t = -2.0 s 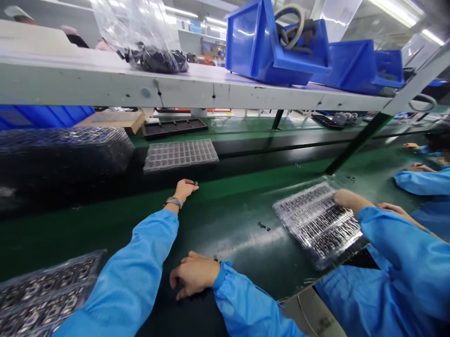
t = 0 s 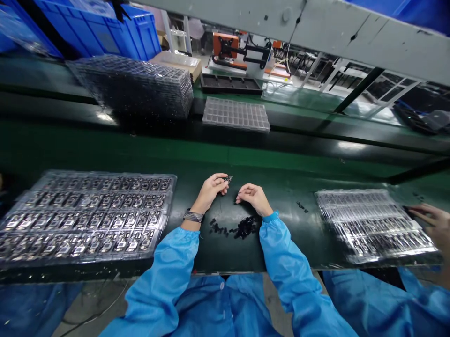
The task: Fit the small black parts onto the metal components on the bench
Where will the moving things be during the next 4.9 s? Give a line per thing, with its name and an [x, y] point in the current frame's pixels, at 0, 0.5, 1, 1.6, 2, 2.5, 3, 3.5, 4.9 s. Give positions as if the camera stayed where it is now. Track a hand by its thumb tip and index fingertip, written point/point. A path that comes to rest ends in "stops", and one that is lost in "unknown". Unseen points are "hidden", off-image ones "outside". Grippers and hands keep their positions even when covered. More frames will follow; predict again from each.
small shiny metal component: [229, 178] [230, 179] [235, 184] [239, 190] [239, 191] [239, 191] [240, 190] [240, 193] [64, 231]
left hand: [229, 184]/[227, 177] [230, 184]/[228, 178] [237, 190]/[235, 181] [242, 196]/[237, 187] [243, 197]/[237, 188] [243, 196]/[237, 187] [243, 196]/[238, 187] [245, 198]/[242, 189] [88, 204]/[74, 212]

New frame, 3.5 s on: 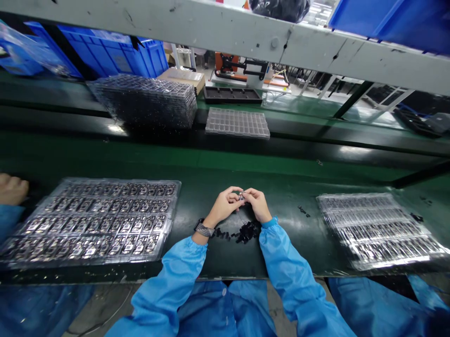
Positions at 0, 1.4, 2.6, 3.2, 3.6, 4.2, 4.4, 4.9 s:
small shiny metal component: [241, 197] [93, 219] hidden hidden hidden hidden hidden hidden
left hand: [247, 202]/[244, 193] [101, 209]/[89, 216] [165, 199]/[164, 199] [229, 183]/[226, 187] [242, 197]/[241, 196] [241, 197]/[242, 199] [243, 198]/[241, 199] [243, 200]/[240, 203]
right hand: [243, 193]/[243, 197] [244, 194]/[243, 196] [231, 223]/[228, 221] [225, 230]/[228, 227] [247, 193]/[247, 196] [243, 195]/[243, 197] [244, 193]/[244, 192] [242, 200]/[242, 199]

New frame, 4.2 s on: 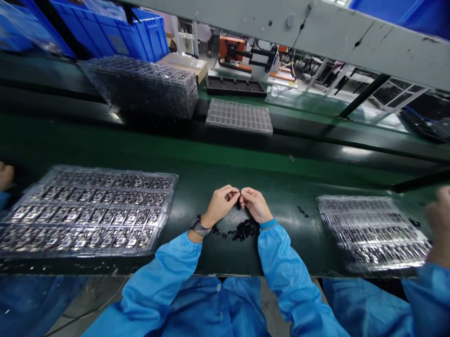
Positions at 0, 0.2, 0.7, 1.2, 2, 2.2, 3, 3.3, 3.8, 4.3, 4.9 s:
small shiny metal component: [291, 157] [291, 157] [291, 157] [291, 157] [291, 157] [291, 157] [291, 157] [291, 157] [291, 157] [291, 157] [266, 170]
left hand: [239, 194]/[240, 197] [241, 195]/[239, 197] [241, 198]/[238, 201] [240, 195]/[238, 199] [239, 198]/[236, 202] [239, 199]/[237, 203] [238, 197]/[236, 200] [238, 198]/[237, 201] [235, 189]/[232, 189] [258, 157]/[254, 158] unknown
right hand: [241, 192]/[241, 194] [242, 190]/[243, 190] [240, 197]/[241, 196] [238, 197]/[242, 196] [235, 198]/[240, 198] [236, 200]/[240, 199] [237, 199]/[238, 197] [238, 201]/[239, 198] [239, 198]/[240, 196] [236, 195]/[237, 196] [250, 185]/[249, 188]

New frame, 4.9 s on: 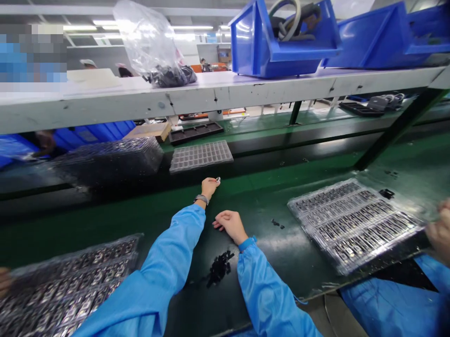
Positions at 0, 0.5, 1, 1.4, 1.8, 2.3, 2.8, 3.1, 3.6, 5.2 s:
small shiny metal component: [200, 204] [172, 231] [170, 238] [172, 239] [173, 239] [173, 241] [174, 243] [174, 243] [159, 246] hidden
right hand: [214, 219]/[216, 221] [199, 229]/[203, 228] [198, 230]/[203, 229] [197, 231]/[202, 229] [197, 231]/[204, 229] [197, 232]/[203, 229] [197, 232]/[203, 236] [197, 232]/[203, 236] [200, 228]/[203, 232] [194, 256]/[193, 256]

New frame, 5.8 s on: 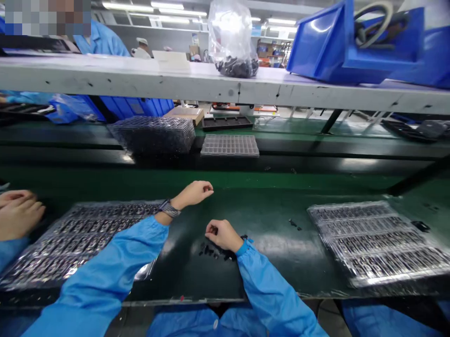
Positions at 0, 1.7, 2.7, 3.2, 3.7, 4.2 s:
small shiny metal component: hidden [253, 168] [221, 209] stops
left hand: [213, 193]/[212, 193] [255, 170]/[253, 168] [221, 211]/[219, 209] [222, 211]/[220, 210] stops
right hand: [207, 237]/[206, 237] [264, 195]/[262, 192] [223, 217]/[226, 214] [223, 215]/[227, 212] [223, 213]/[227, 211] [224, 210]/[229, 209]

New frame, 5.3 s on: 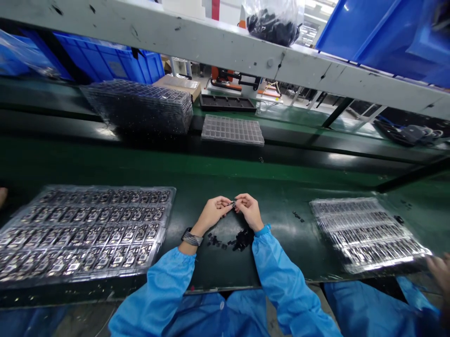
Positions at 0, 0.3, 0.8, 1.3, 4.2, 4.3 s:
small shiny metal component: [233, 202] [233, 203] [233, 202] [223, 196] hidden hidden
small black plastic part: [236, 199] [235, 199] [235, 199] [224, 194] hidden hidden
left hand: [235, 206]/[232, 204] [234, 205]/[232, 203] [234, 205]/[232, 203] [224, 202]/[224, 196] unknown
right hand: [235, 202]/[237, 199] [235, 201]/[237, 199] [234, 203]/[237, 199] [235, 201]/[234, 202] [228, 211]/[228, 210] [225, 218]/[225, 216]

